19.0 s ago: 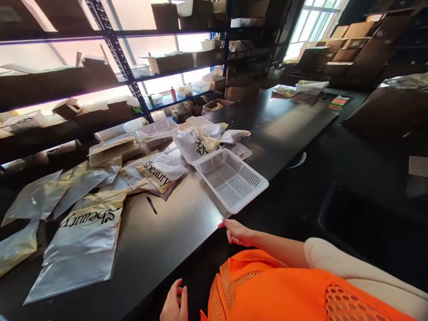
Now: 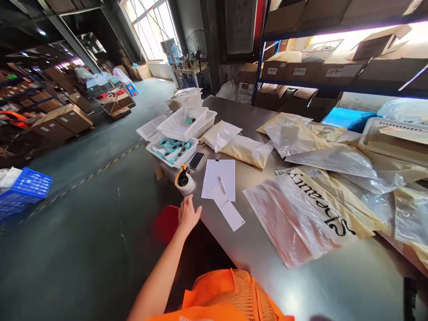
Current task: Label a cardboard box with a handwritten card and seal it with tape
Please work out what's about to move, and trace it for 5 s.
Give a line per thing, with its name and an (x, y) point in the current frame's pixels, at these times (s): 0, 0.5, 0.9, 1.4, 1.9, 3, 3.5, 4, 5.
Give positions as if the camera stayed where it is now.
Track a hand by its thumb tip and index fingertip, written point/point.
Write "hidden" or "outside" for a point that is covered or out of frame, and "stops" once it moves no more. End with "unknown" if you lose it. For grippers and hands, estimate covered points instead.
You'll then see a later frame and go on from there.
left hand: (198, 206)/(193, 195) (189, 184)/(178, 173) (186, 186)/(177, 173) (186, 186)/(179, 175) stops

